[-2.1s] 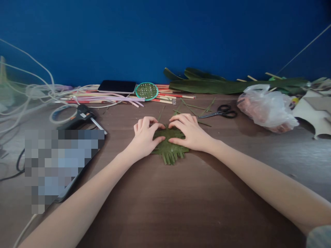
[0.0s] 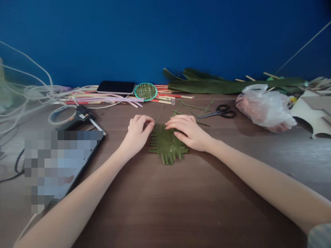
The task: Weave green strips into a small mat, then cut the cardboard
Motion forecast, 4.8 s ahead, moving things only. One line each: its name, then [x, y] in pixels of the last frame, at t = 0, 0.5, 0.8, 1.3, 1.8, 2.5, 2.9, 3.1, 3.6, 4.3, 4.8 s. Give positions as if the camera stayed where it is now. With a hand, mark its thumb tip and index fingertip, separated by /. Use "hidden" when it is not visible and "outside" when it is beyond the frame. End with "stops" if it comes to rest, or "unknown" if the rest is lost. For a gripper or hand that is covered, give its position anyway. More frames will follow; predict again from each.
left hand: [151, 124]/[154, 125] [157, 136]/[154, 127] [160, 138]/[155, 130] [161, 139]/[154, 133] [161, 139]/[157, 132] [161, 139]/[166, 131] [161, 139]/[168, 132] [161, 139]/[168, 133] [160, 139]/[159, 128] [161, 139]/[156, 131] [161, 139]/[157, 131]
right hand: [175, 133]/[166, 131] [174, 134]/[170, 136] [171, 136]/[174, 131] [170, 138]/[175, 132] [170, 139]/[173, 132] [170, 139]/[178, 131] [170, 138]/[176, 132] [170, 138]/[176, 132] stops

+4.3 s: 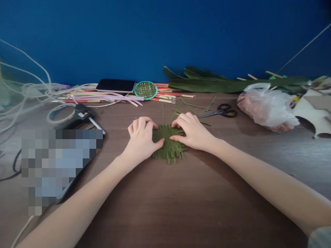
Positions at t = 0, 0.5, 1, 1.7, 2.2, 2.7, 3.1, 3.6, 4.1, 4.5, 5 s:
left hand: [161, 139]/[156, 130] [161, 139]/[157, 130] [161, 139]/[157, 131] [161, 139]/[156, 131] [161, 139]/[157, 132] [164, 138]/[162, 135] [164, 138]/[162, 135] [162, 139]/[157, 130] [162, 139]/[154, 131] stops
right hand: [170, 138]/[174, 130] [170, 138]/[174, 130] [170, 138]/[174, 130] [170, 138]/[175, 131] [170, 138]/[176, 132] [171, 138]/[174, 133] [170, 138]/[175, 134] [170, 138]/[175, 132] [170, 138]/[175, 132] [171, 138]/[175, 132] [174, 138]/[167, 138]

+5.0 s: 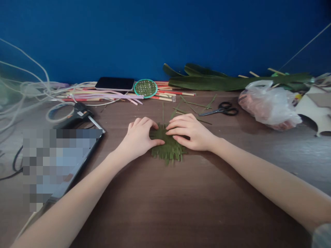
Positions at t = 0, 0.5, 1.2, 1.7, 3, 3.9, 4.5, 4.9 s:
left hand: [162, 141]/[155, 130] [160, 136]/[155, 127] [168, 145]/[161, 135] [168, 146]/[165, 136] [166, 142]/[161, 134] [165, 142]/[160, 133] stops
right hand: [174, 136]/[168, 136] [178, 129]/[172, 130] [171, 138]/[173, 132] stops

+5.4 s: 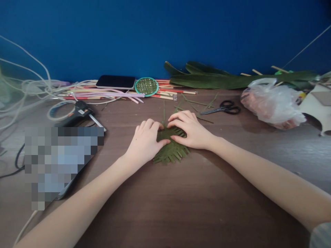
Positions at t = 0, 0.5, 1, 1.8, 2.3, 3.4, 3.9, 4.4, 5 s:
left hand: [166, 140]/[161, 131] [166, 140]/[161, 131] [166, 140]/[161, 131] [166, 140]/[160, 131] [166, 140]/[161, 131] [166, 141]/[163, 128] [164, 140]/[157, 129] [164, 140]/[158, 130] [163, 140]/[154, 131]

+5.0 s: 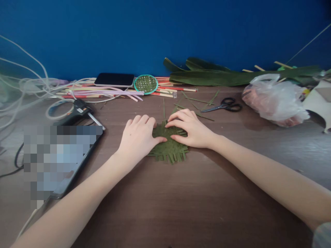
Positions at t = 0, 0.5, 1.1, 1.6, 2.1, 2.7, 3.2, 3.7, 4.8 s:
left hand: [163, 138]/[153, 129] [164, 139]/[156, 139] [164, 139]/[157, 139] [154, 134]/[152, 136] [155, 131]/[158, 131] [161, 143]/[158, 129] [161, 142]/[160, 129] [153, 134]/[160, 130] [150, 131]/[159, 131]
right hand: [172, 136]/[167, 129] [171, 136]/[166, 132] [171, 136]/[162, 131] [172, 136]/[160, 122] [172, 136]/[162, 123] [172, 137]/[163, 126] [172, 137]/[162, 125] [172, 136]/[166, 134] [172, 136]/[167, 135]

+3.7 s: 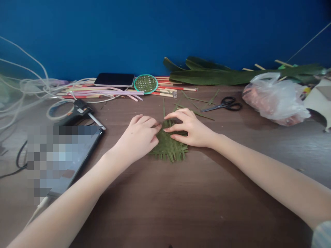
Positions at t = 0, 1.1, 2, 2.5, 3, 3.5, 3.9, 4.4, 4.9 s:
left hand: [153, 134]/[160, 129] [150, 131]/[159, 130] [154, 132]/[161, 129] [148, 128]/[155, 125] [153, 132]/[157, 131] [154, 144]/[158, 128] [157, 138]/[159, 128] [155, 137]/[160, 125] [154, 135]/[158, 126]

